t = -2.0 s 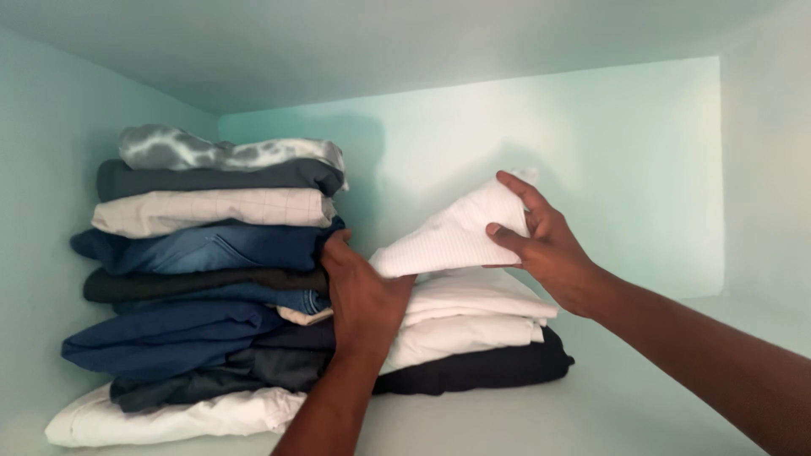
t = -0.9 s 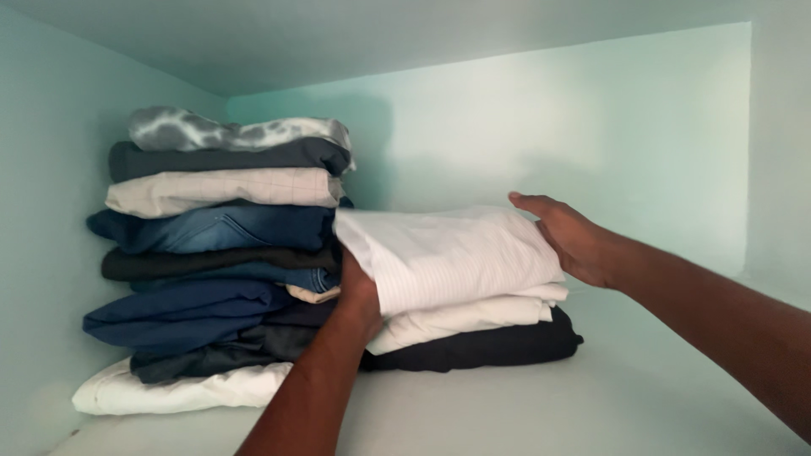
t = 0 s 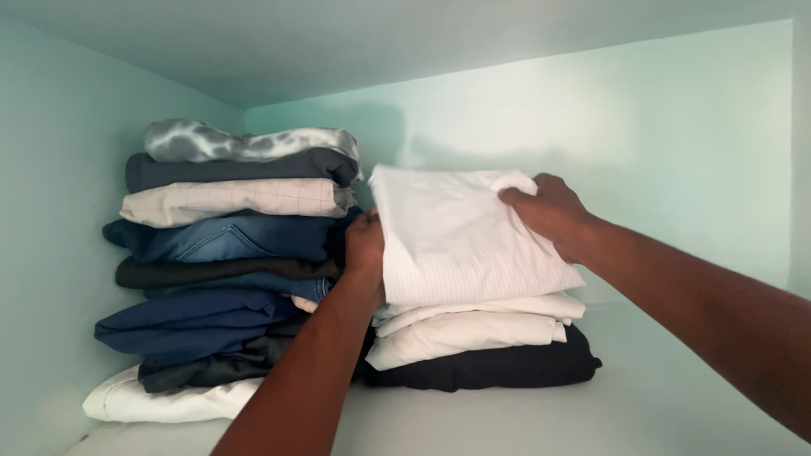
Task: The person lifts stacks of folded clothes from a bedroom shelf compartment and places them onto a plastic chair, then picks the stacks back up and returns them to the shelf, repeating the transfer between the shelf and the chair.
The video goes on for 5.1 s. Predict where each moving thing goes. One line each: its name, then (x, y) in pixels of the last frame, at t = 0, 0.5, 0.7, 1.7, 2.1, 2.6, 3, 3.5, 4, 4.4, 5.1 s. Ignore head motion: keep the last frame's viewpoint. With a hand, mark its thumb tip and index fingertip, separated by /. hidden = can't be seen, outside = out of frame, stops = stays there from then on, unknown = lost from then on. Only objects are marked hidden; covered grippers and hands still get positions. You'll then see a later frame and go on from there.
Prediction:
folded white pinstriped shirt: (466, 237) (469, 258) (455, 255) (445, 267) (433, 263) (455, 258) (482, 248) (524, 229) (802, 258) outside outside
left hand: (380, 203)/(403, 209) (405, 236)/(394, 231) (397, 232)/(392, 221) (396, 251)/(376, 235) (394, 248)/(373, 231) (411, 230)/(393, 219) (440, 247)/(396, 197) (464, 230)/(402, 177) (722, 265)/(561, 194) outside/(714, 213) outside
right hand: (502, 203)/(524, 204) (501, 223)/(520, 227) (490, 224)/(509, 239) (478, 249)/(496, 226) (474, 248)/(496, 219) (493, 242)/(514, 222) (522, 240)/(554, 203) (586, 202)/(615, 134) outside outside unknown

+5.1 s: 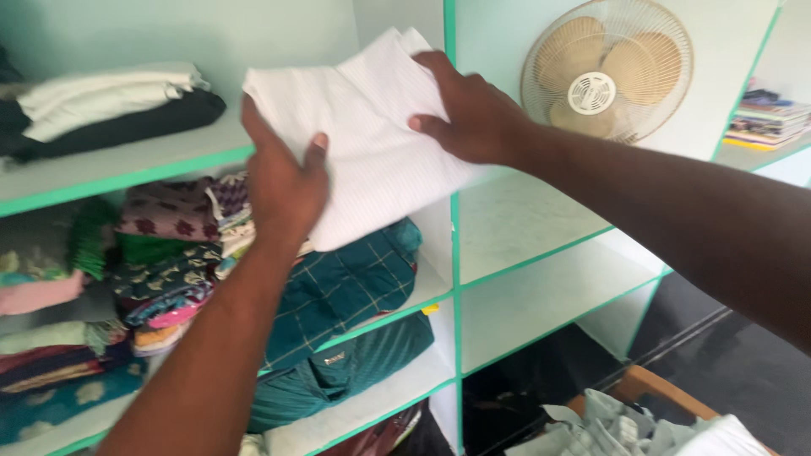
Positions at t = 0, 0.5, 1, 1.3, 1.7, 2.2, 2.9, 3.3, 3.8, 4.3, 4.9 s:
folded white pinstriped shirt: (361, 139) (470, 225) (656, 335) (693, 392) (725, 432) outside outside outside outside outside outside
left hand: (322, 141)/(240, 97) (425, 226)/(363, 188) (572, 334)/(519, 307) (618, 393)/(564, 366) (666, 443)/(604, 417) outside outside outside outside outside outside
right hand: (416, 123)/(421, 56) (511, 210)/(521, 151) (669, 322)/(668, 266) (702, 375)/(694, 326) (755, 424)/(744, 382) outside/(745, 428) outside outside outside outside outside/(663, 449)

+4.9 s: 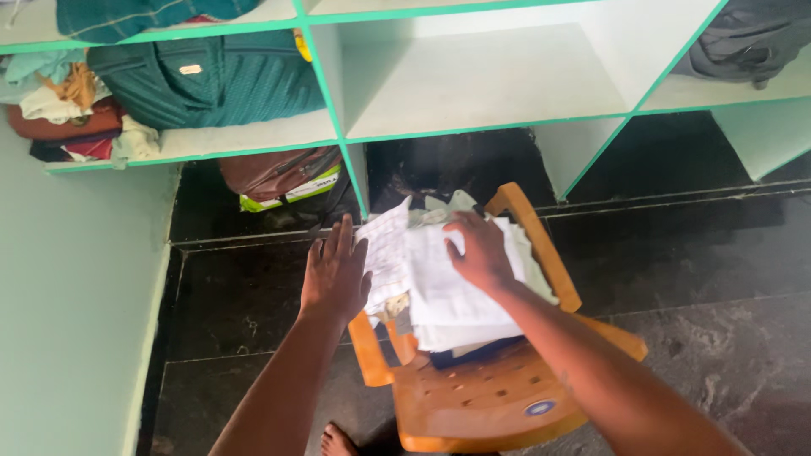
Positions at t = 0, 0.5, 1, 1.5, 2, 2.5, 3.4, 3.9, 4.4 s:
left hand: (368, 276)/(360, 239) (247, 256)/(234, 233) (55, 155)/(44, 147) outside outside outside outside outside outside
right hand: (448, 242)/(449, 231) (329, 222)/(335, 221) (101, 149)/(106, 146) outside outside outside outside outside outside

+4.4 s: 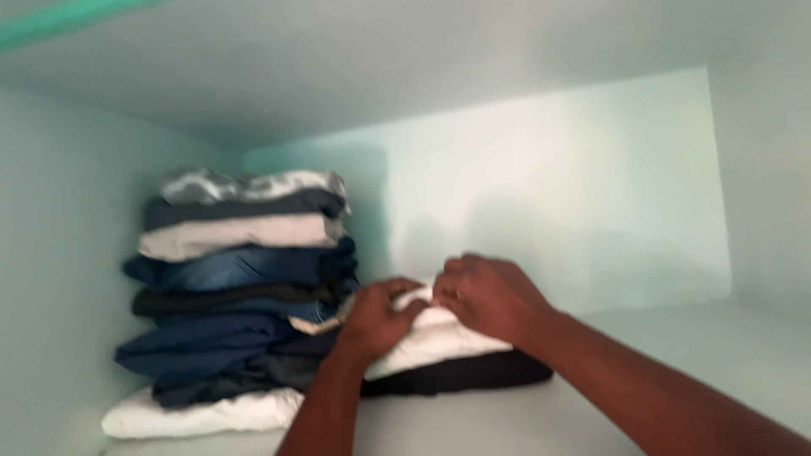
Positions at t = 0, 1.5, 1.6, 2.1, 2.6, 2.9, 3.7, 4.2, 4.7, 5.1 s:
folded white buttoned shirt: (431, 300) (457, 275) (455, 261) (479, 231) (449, 256) (469, 266) (449, 278) (445, 277) (441, 287) (411, 271)
left hand: (423, 301)/(419, 285) (394, 273)/(398, 277) (386, 268)/(381, 268) (371, 258)/(362, 269) (399, 267)/(366, 255) (420, 280)/(375, 244) (398, 276)/(400, 269) (400, 282)/(385, 276) (384, 289)/(378, 291) (375, 308)/(349, 291)
right hand: (442, 298)/(446, 298) (483, 265)/(488, 248) (486, 252)/(489, 234) (517, 210)/(509, 194) (537, 219)/(507, 224) (558, 209)/(522, 234) (500, 261)/(499, 247) (484, 259)/(494, 253) (478, 276)/(483, 276) (471, 252)/(475, 236)

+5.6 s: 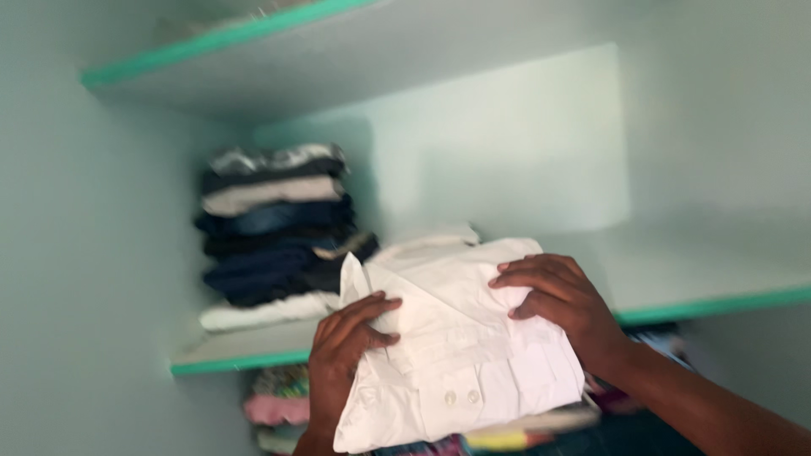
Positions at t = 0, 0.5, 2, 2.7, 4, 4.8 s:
folded white buttoned shirt: (456, 348) outside outside hidden hidden hidden
left hand: (392, 350)/(386, 342) (535, 429)/(526, 414) outside unknown
right hand: (520, 320)/(522, 314) (755, 442)/(754, 425) unknown

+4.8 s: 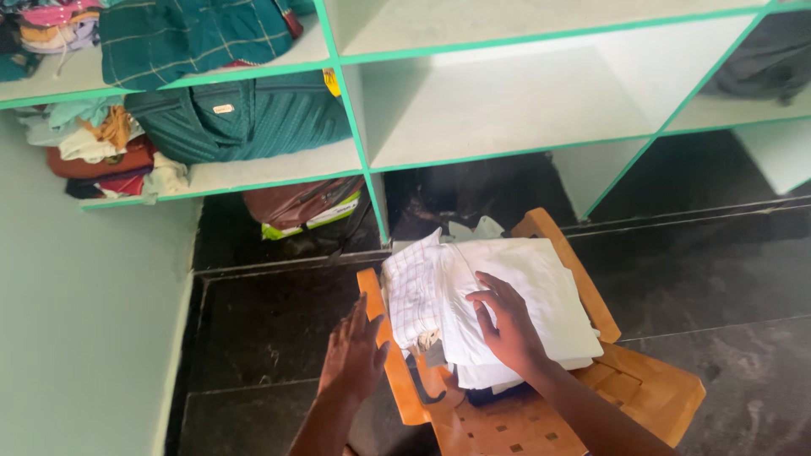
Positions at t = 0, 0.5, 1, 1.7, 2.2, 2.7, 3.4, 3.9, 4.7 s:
left hand: (386, 346)/(379, 312) (289, 346)/(280, 313) (73, 245)/(38, 207) outside outside outside outside outside outside
right hand: (478, 309)/(472, 298) (403, 320)/(398, 308) (203, 209)/(180, 168) outside outside outside outside outside outside

